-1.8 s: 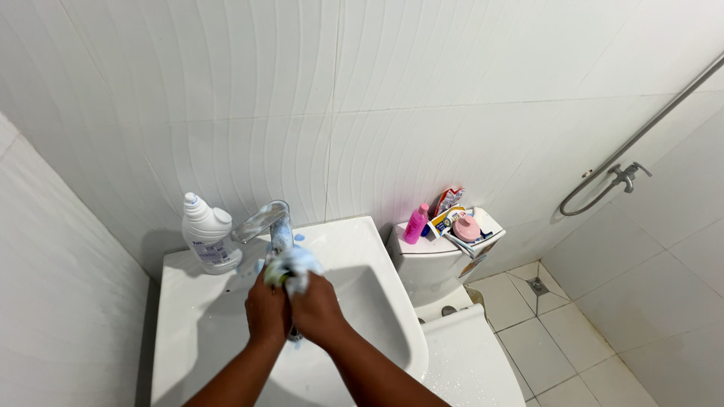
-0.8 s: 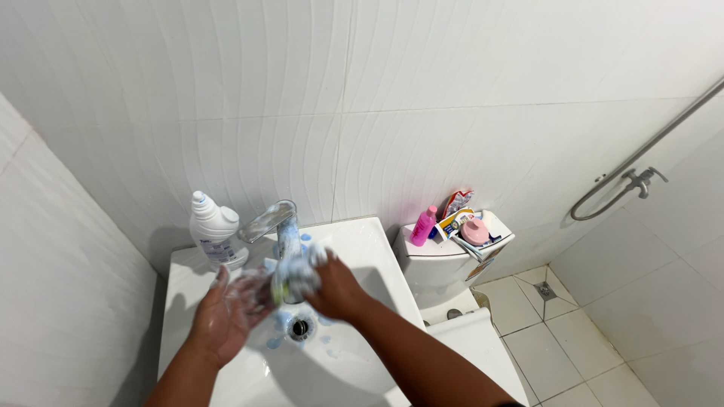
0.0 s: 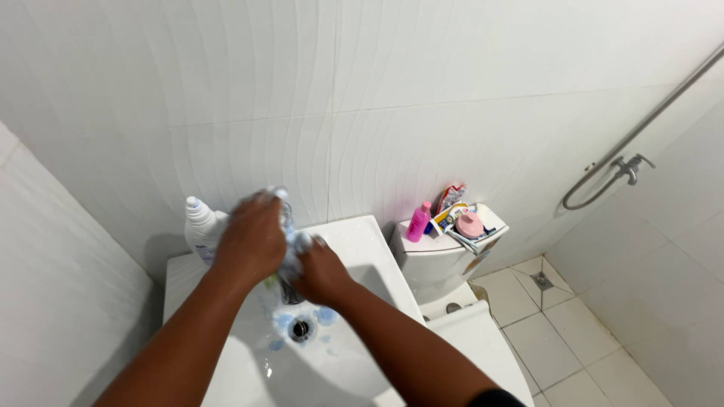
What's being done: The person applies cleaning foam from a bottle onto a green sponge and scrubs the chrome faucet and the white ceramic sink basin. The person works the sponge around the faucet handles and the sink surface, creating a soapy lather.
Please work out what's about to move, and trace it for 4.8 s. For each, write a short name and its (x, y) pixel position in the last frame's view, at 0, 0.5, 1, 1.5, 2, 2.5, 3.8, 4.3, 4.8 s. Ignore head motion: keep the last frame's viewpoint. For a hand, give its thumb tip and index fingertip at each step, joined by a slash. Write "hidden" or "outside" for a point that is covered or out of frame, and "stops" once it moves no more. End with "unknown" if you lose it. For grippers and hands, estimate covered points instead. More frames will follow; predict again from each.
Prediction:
green sponge: (283, 269) (285, 270) (290, 259) (295, 253) (286, 256) (289, 282) (303, 303) (301, 208) (254, 233)
chrome faucet handle: (275, 200) (279, 213) (279, 213) (282, 215) (268, 223) stops
left hand: (277, 223)/(282, 195) (271, 235)/(282, 226) (273, 229)/(285, 222) (271, 234)/(283, 226) (241, 260)/(248, 247) (239, 261)/(245, 246) (247, 260)/(251, 238) (254, 256)/(252, 248) (237, 248)/(231, 239)
right hand: (290, 277)/(294, 262) (293, 280)/(290, 268) (302, 268)/(297, 255) (309, 262)/(311, 257) (296, 268)/(298, 260) (295, 291)/(296, 275) (311, 299)/(312, 298) (308, 217)/(305, 215) (276, 234)/(274, 232)

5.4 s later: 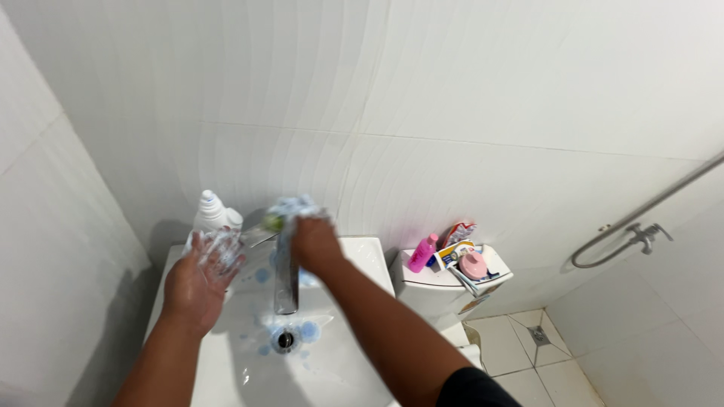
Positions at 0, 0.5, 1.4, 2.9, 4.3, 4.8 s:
green sponge: (285, 216) (263, 236) (294, 217) (313, 219) (295, 225) (320, 228)
chrome faucet handle: (258, 233) (260, 231) (264, 229) (289, 226) (295, 224) (295, 224)
left hand: (197, 234)/(222, 225) (190, 232)/(227, 229) (211, 222)/(232, 222) (302, 243)/(289, 242) (291, 228)/(281, 234) (305, 232)/(292, 238)
right hand: (292, 234)/(299, 241) (281, 246)/(284, 245) (306, 233)/(308, 233) (323, 236)/(326, 222) (340, 289)/(330, 283) (344, 285)/(335, 281)

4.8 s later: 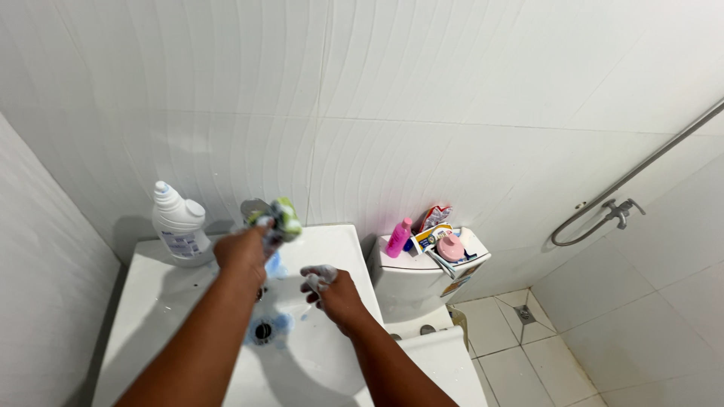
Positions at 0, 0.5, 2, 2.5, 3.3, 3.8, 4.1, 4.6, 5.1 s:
green sponge: (282, 220) (272, 225) (268, 221) (270, 225) (275, 235) (300, 203) (262, 211) (265, 205) (271, 227)
chrome faucet handle: (253, 213) (253, 213) (253, 213) (253, 213) (259, 222) (262, 224) (237, 226) (240, 219) (240, 209)
left hand: (265, 226)/(254, 233) (258, 232)/(248, 239) (255, 225)/(243, 225) (253, 232)/(240, 225) (266, 236)/(267, 238) (273, 236)/(279, 235) (219, 245)/(228, 234) (215, 247)/(229, 233) (224, 256)/(224, 234)
right hand: (310, 277)/(301, 274) (307, 286)/(299, 284) (334, 284)/(326, 278) (327, 282)/(322, 271) (278, 233)/(292, 228) (291, 224)/(292, 210) (265, 224)/(262, 215) (270, 213)/(264, 197) (281, 217)/(267, 219)

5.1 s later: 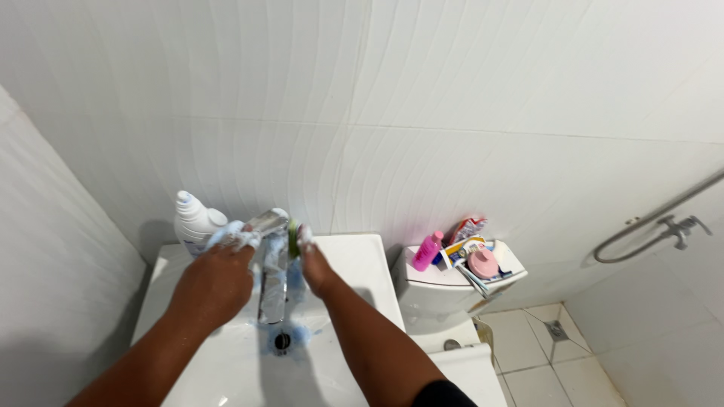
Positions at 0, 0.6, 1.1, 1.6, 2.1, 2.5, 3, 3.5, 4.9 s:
green sponge: (295, 239) (292, 235) (295, 245) (295, 219) (299, 230) (300, 234) (300, 241) (288, 272) (310, 281)
left hand: (245, 271)/(247, 247) (237, 275)/(246, 253) (237, 274)/(251, 250) (238, 278)/(252, 253) (239, 275)/(252, 252) (240, 274)/(253, 250) (243, 274)/(257, 249) (242, 276)/(257, 248) (231, 285)/(259, 254)
right hand: (305, 230)/(292, 230) (322, 233)/(292, 231) (299, 237)/(282, 241) (313, 200)/(274, 210) (319, 209)/(288, 211) (312, 217)/(302, 215) (302, 252)/(294, 242) (293, 266)/(292, 263) (279, 295)/(297, 279)

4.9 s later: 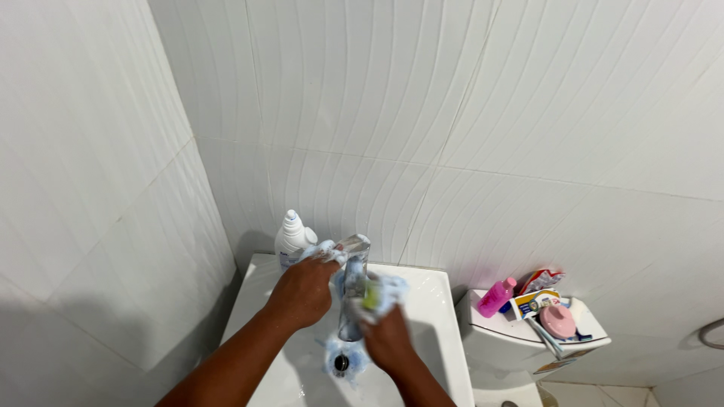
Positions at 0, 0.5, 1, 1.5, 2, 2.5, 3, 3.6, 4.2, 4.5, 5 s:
green sponge: (377, 294) (357, 270) (389, 354) (375, 368) (383, 375) (365, 342) (353, 336) (343, 344) (369, 330) (337, 390) (375, 287)
chrome faucet handle: (350, 246) (347, 239) (338, 233) stops
left hand: (315, 282)/(340, 259) (311, 282)/(337, 257) (324, 363)/(336, 349) (341, 370)/(342, 349) (344, 365)/(345, 343) (317, 368)/(320, 345) (301, 379)/(308, 349) (307, 378)/(312, 343) (307, 383)/(309, 354) (306, 378)/(307, 358) (275, 325)/(284, 306)
right hand: (349, 300)/(364, 291) (341, 307)/(343, 285) (390, 343)/(395, 338) (378, 368)/(381, 363) (384, 371)/(382, 367) (366, 345)/(373, 335) (362, 357)/(364, 343) (353, 353)/(356, 360) (364, 351)/(369, 354) (344, 398)/(343, 388) (370, 311)/(379, 298)

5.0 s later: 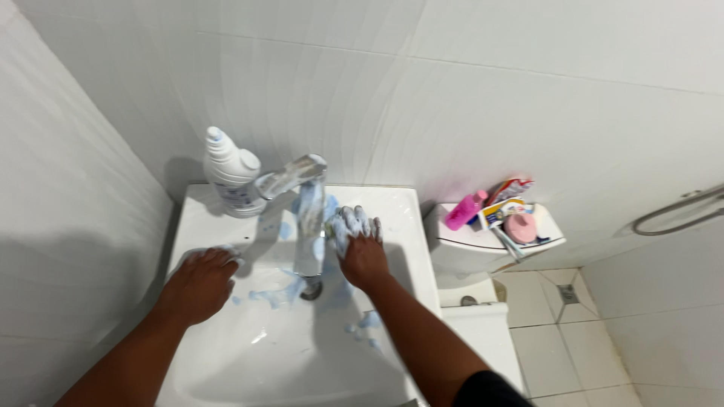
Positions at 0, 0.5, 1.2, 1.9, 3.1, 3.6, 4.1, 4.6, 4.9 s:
green sponge: (344, 227) (362, 216) (352, 202) (381, 209) (340, 205) (344, 204) (382, 201) (350, 200) (364, 200)
left hand: (232, 283)/(239, 260) (224, 280)/(227, 263) (222, 277)/(227, 248) (233, 268)/(251, 217) (219, 251)/(246, 222) (219, 250)/(243, 222) (229, 253)/(245, 222) stops
right hand: (340, 253)/(349, 239) (369, 238)/(375, 230) (342, 231)/(341, 216) (356, 234)/(360, 225) (327, 229)/(337, 218) (338, 222)/(349, 216) (363, 213)/(384, 214) (333, 221)/(350, 214) (345, 222)/(360, 217)

